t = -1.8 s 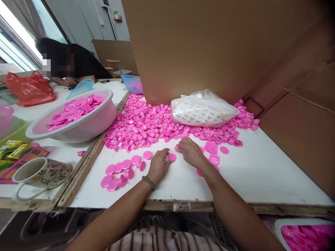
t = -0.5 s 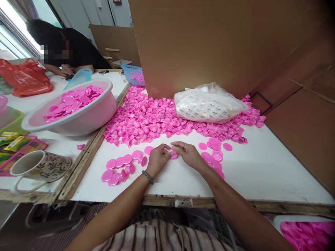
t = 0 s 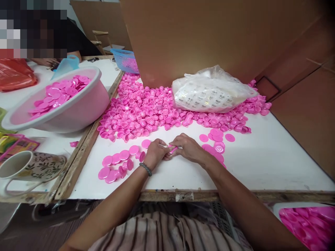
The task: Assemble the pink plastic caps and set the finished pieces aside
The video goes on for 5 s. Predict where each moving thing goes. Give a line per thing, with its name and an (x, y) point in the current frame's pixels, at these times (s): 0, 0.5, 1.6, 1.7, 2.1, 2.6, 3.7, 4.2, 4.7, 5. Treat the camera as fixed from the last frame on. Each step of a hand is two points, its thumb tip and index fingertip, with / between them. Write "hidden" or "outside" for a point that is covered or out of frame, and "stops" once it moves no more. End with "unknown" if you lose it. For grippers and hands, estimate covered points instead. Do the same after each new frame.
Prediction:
pink plastic disc: (173, 150) (174, 151) (175, 152) (174, 153) (175, 150) (175, 154) hidden (141, 159) stops
small pink plastic cap: hidden hidden hidden hidden hidden hidden (184, 128) (183, 129) (190, 146) (186, 149)
left hand: (176, 148)/(167, 146) (176, 146)/(168, 146) (175, 149)/(170, 147) (176, 149)/(169, 147) (176, 150)/(168, 147) (179, 153)/(170, 149) (161, 154)/(159, 149) (181, 148)/(180, 144) (183, 153)/(183, 142) (183, 154)/(185, 142)
right hand: (172, 154)/(171, 152) (174, 153)/(172, 149) (174, 156)/(172, 154) (174, 156)/(171, 152) (174, 157)/(171, 149) (174, 156)/(171, 149) (182, 127)/(185, 130) (181, 129)/(183, 131) (193, 148)/(192, 154) (193, 150)/(189, 155)

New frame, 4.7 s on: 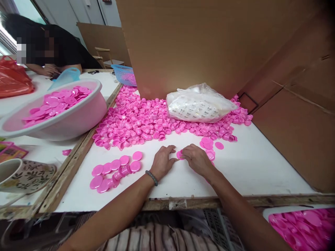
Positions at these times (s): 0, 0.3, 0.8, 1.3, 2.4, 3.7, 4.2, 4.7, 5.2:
pink plastic disc: (180, 155) (179, 156) (174, 158) (167, 159) (168, 160) (133, 167) stops
pink plastic disc: hidden hidden hidden hidden hidden (172, 160) (164, 158) (161, 155) (161, 153)
small pink plastic cap: (182, 152) (178, 155) (173, 155) hidden hidden hidden hidden hidden hidden
left hand: (176, 159)/(176, 148) (176, 160)/(178, 149) (175, 158)/(171, 153) (170, 158)/(162, 155) (171, 159)/(162, 155) (164, 158)/(162, 156) (164, 160)/(162, 156) (164, 158)/(162, 153) (162, 156)/(161, 149)
right hand: (185, 154)/(184, 161) (185, 156)/(182, 161) (175, 152)/(173, 154) (169, 160)/(168, 160) (167, 166)/(165, 157) (168, 144)/(165, 144) (166, 144)/(163, 142) (164, 144)/(165, 144) (170, 152)/(170, 156)

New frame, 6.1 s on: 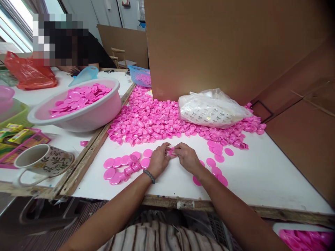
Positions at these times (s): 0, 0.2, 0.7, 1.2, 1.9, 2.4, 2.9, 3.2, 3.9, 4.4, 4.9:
pink plastic disc: (172, 153) (175, 153) (175, 155) (177, 155) (178, 155) (177, 155) (165, 152) (156, 162) (153, 160) stops
pink plastic disc: (197, 180) (197, 180) (197, 180) (197, 180) (197, 180) (197, 180) (191, 175) (179, 172) stops
small pink plastic cap: hidden hidden hidden hidden hidden hidden hidden (190, 134) (187, 148) (183, 151) hidden
left hand: (173, 155)/(171, 146) (175, 153)/(173, 150) (175, 150)/(171, 149) (175, 150)/(172, 148) (178, 152)/(171, 151) (178, 152)/(171, 152) (166, 154)/(164, 149) (156, 165)/(157, 159) (181, 155)/(183, 146) stops
right hand: (177, 152)/(172, 154) (178, 150)/(172, 152) (175, 156)/(172, 152) (175, 157)/(174, 154) (175, 161)/(173, 152) (175, 159)/(176, 157) (193, 180)/(192, 186) (189, 135)/(191, 142) (189, 149)/(187, 155) (188, 151)/(185, 156) (189, 152)/(187, 157)

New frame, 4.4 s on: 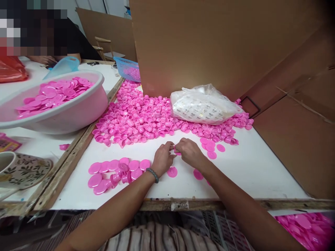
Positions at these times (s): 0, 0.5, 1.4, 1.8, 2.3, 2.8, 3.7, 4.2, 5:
pink plastic disc: (177, 151) (178, 151) (174, 152) (174, 153) (175, 153) (171, 157) (155, 152) stops
pink plastic disc: (172, 172) (172, 172) (172, 172) (172, 172) (172, 172) (172, 172) (173, 160) (170, 162) (174, 163)
left hand: (174, 155)/(175, 145) (175, 155)/(176, 145) (176, 149)/(169, 148) (176, 150)/(169, 149) (176, 150)/(169, 148) (171, 151)/(168, 151) (172, 163)/(172, 155) (167, 167)/(172, 157) (175, 168)/(175, 158)
right hand: (181, 149)/(179, 155) (183, 150)/(181, 156) (175, 155)/(171, 149) (173, 155)/(170, 149) (174, 156)/(173, 151) (174, 151)/(173, 149) (179, 158)/(176, 161) (179, 167)/(173, 168) (178, 163)/(174, 160)

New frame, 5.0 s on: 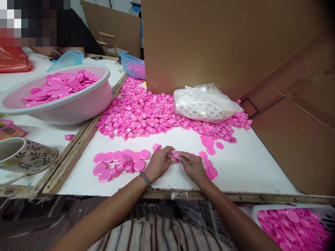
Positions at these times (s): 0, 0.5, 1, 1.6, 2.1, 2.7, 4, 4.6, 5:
pink plastic disc: (157, 147) (157, 147) (157, 147) (157, 147) (157, 147) (156, 145) (146, 144) stops
pink plastic disc: (175, 157) (175, 159) (175, 159) (177, 164) (178, 166) (176, 167) (154, 159) (154, 159) hidden
pink plastic disc: hidden hidden hidden (205, 156) (205, 156) (191, 156) (179, 154) (180, 154) (178, 157)
left hand: (175, 161)/(176, 152) (175, 158)/(170, 156) (174, 158)/(170, 158) (178, 161)/(170, 159) (181, 164)/(172, 161) (178, 164)/(177, 154) (178, 157)/(179, 148) (179, 156)/(177, 151) (178, 154)/(174, 152)
right hand: (179, 157)/(175, 154) (178, 161)/(173, 154) (173, 161)/(174, 161) (176, 164)/(175, 165) (175, 168)/(175, 164) (189, 157)/(187, 158) (185, 155)/(180, 158) (185, 153)/(180, 153) (177, 159)/(176, 151)

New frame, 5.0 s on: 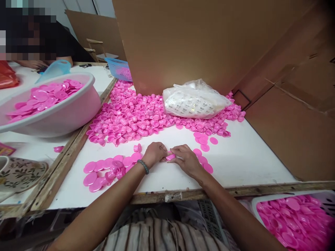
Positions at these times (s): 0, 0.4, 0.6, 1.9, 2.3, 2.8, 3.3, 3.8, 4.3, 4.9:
pink plastic disc: (171, 157) (171, 157) (170, 156) (155, 155) (150, 155) (144, 156) stops
pink plastic disc: hidden hidden (197, 152) (179, 146) (171, 150) (169, 149) (170, 150) (168, 149) stops
small pink plastic cap: hidden hidden hidden hidden hidden (173, 145) (179, 149) (169, 148) stops
left hand: (171, 154)/(167, 152) (173, 154)/(165, 152) (172, 155)/(166, 152) (156, 157)/(155, 152) (154, 156)/(152, 150) (170, 153)/(169, 143) stops
right hand: (171, 160)/(168, 152) (170, 158)/(168, 152) (168, 160)/(172, 154) (184, 148)/(178, 151) (181, 123)/(179, 125) (178, 145)/(174, 148) (182, 140)/(178, 140) (175, 150)/(171, 154) (176, 149)/(171, 153) (175, 151)/(172, 156)

